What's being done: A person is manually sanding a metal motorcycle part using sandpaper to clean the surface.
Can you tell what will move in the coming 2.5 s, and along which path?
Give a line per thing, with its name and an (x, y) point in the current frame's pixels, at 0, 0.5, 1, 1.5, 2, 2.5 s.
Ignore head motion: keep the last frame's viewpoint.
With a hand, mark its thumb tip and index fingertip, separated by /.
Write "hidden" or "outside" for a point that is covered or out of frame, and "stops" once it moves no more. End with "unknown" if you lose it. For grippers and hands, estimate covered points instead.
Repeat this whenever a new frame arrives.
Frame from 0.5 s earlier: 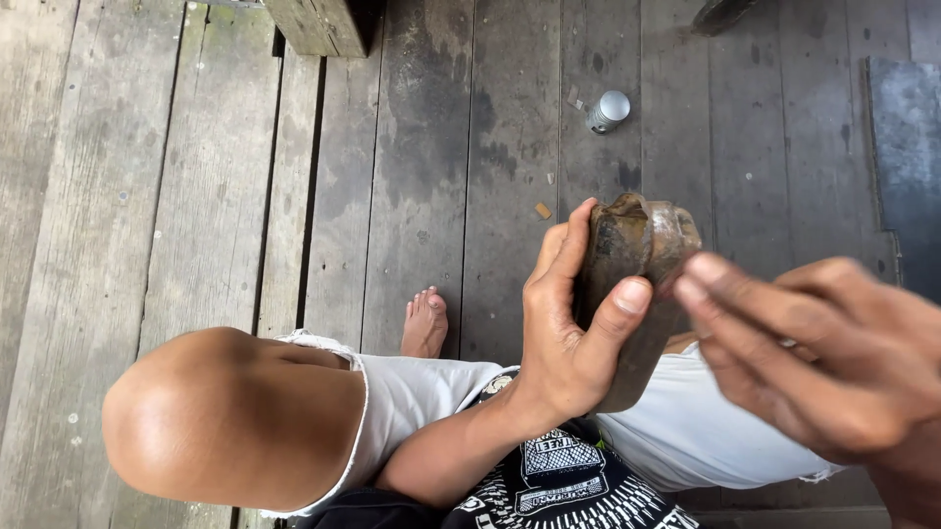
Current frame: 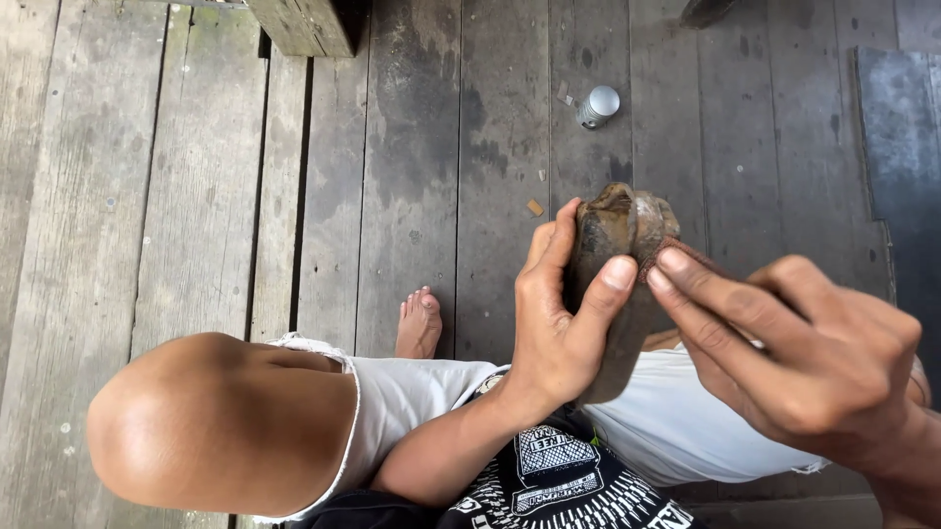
reddish-brown sandpaper: (684, 254) (691, 235) (696, 223) (715, 224) (697, 239) (702, 202)
left hand: (620, 270)/(590, 200) (618, 251)/(613, 213) (616, 245)/(625, 215) (620, 248)/(634, 230) (612, 235)/(646, 259) (618, 237)/(650, 236)
right hand: (700, 301)/(670, 281) (716, 281)/(672, 255) (730, 264)/(676, 244) (741, 269)/(686, 231) (706, 265)/(662, 254) (735, 246)/(678, 218)

